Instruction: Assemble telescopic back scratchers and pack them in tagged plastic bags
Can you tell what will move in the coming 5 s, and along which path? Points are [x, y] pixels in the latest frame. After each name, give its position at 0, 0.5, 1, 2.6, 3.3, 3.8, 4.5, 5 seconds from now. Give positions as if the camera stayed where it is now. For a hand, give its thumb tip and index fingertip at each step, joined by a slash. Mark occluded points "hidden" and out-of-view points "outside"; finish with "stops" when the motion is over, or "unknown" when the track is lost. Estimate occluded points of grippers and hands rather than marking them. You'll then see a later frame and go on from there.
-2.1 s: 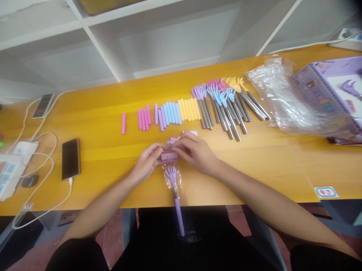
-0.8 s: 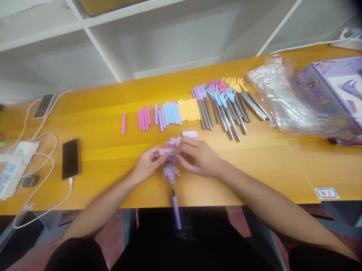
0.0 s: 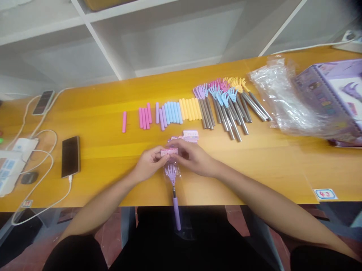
small pink paper tag: [169, 152] [170, 156] [169, 155] hidden hidden hidden [330, 60] [330, 60]
left hand: [171, 156]/[170, 156] [168, 162]/[171, 159] [173, 165]/[171, 159] [170, 164]/[178, 156] [171, 164]/[179, 158] [170, 163]/[178, 157] [147, 111]/[148, 114] [153, 111]/[150, 116]
right hand: [172, 156]/[166, 148] [178, 160]/[166, 153] [171, 161]/[171, 160] [331, 87]/[348, 80] unknown

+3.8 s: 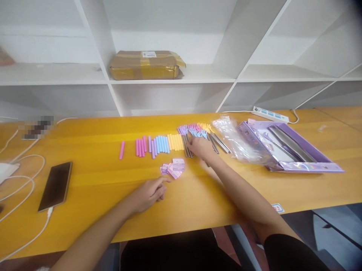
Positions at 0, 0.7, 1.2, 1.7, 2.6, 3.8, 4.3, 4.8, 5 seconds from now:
telescopic metal rod with purple claw: hidden hidden hidden [188, 138] [187, 154] [182, 154] [179, 155] stops
purple handle sleeve: [150, 144] [150, 144] [149, 142] [153, 150] [160, 167] [155, 165] [152, 162] stops
left hand: [165, 186]/[171, 182] [146, 141]/[146, 144] [150, 142]/[146, 146] [154, 156]/[152, 161] [160, 169]/[164, 167] [158, 167]/[161, 163] [154, 163]/[157, 159] stops
right hand: [187, 143]/[192, 143] [187, 144]/[191, 141] [187, 145]/[192, 147] [187, 140]/[189, 144] [185, 149]/[182, 156] [191, 146]/[185, 151] [199, 143]/[194, 148] [195, 145]/[191, 151] [194, 146]/[190, 152]

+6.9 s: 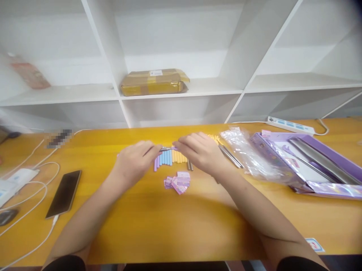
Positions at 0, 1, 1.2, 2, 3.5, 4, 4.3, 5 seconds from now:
telescopic metal rod with purple claw: [169, 148] [184, 117] [186, 116] [181, 113] [185, 115] [169, 143] [170, 144] [171, 145]
purple handle sleeve: [158, 151] [75, 123] [78, 128] [76, 123] [83, 125] [152, 144] [154, 146] [155, 148]
left hand: [157, 153]/[159, 150] [81, 126]/[85, 124] [77, 126]/[77, 127] [79, 123]/[78, 121] [91, 125]/[91, 123] [146, 148]/[154, 147] [151, 150]/[154, 154] [156, 151]/[157, 152]
right hand: [180, 147]/[177, 147] [276, 105]/[264, 111] [288, 103]/[278, 105] [268, 107]/[265, 103] [270, 105]/[272, 107] [179, 141]/[182, 146] [182, 140]/[183, 145] [181, 144]/[184, 146]

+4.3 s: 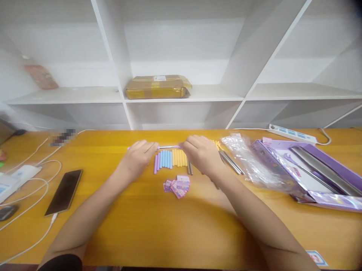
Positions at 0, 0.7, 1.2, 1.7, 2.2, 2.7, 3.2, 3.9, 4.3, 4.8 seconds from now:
telescopic metal rod with purple claw: [171, 147] [172, 148] [173, 147] [196, 116] [194, 117] [192, 117] [172, 134] [171, 138] stops
purple handle sleeve: [155, 148] [156, 149] [156, 149] [84, 120] [91, 123] [87, 123] [159, 135] [155, 139] stops
left hand: [153, 151]/[155, 156] [157, 153]/[158, 154] [154, 151]/[156, 152] [89, 121]/[80, 120] [92, 123]/[90, 121] [85, 124]/[90, 123] [147, 137]/[153, 136] [145, 143]/[154, 142] [148, 144]/[157, 140] [150, 145]/[158, 141]
right hand: [183, 143]/[184, 149] [182, 147]/[185, 149] [183, 145]/[185, 149] [297, 106]/[304, 112] [281, 114]/[290, 113] [284, 110]/[289, 112] [188, 132]/[184, 135] [184, 136]/[180, 139] stops

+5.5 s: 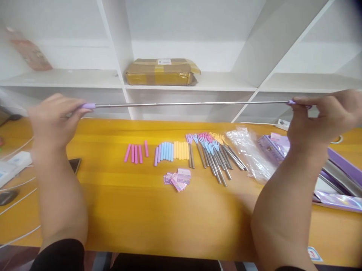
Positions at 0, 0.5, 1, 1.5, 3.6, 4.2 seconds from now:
telescopic metal rod with purple claw: [193, 103] [194, 101] [195, 102] [192, 103] [169, 118] [182, 128]
purple handle sleeve: [86, 106] [78, 104] [83, 105] [86, 106] [149, 124] [170, 143]
left hand: [96, 109]/[90, 104] [88, 105]/[79, 98] [89, 109]/[86, 102] [91, 108]/[91, 104] [153, 125]/[155, 122] [179, 149]/[181, 148]
right hand: [284, 96]/[293, 106] [291, 95]/[302, 101] [290, 99]/[297, 99] [285, 98]/[290, 99] [292, 131]/[290, 134] [225, 116]/[225, 113]

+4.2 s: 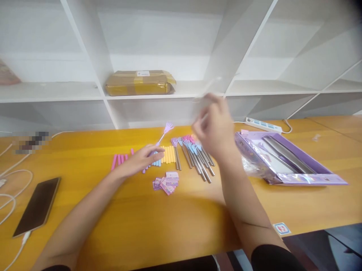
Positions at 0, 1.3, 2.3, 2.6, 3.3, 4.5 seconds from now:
telescopic metal rod with purple claw: [164, 135] [193, 98] [150, 133] [149, 136] [133, 132] [110, 130]
purple handle sleeve: [154, 150] [181, 129] [174, 139] [174, 142] [167, 138] [153, 137]
clear plastic bag: [210, 92] [139, 137] [100, 131] [104, 131] [117, 131] [97, 127]
left hand: [163, 154]/[166, 153] [156, 142]/[157, 145] [112, 122]/[112, 126] [117, 124]/[116, 127] [129, 128]/[123, 130] [128, 130]/[122, 133]
right hand: [197, 121]/[197, 119] [186, 114]/[181, 122] [165, 139]/[165, 138] [164, 141]/[164, 139] [164, 142]/[167, 136] [168, 141]/[167, 148]

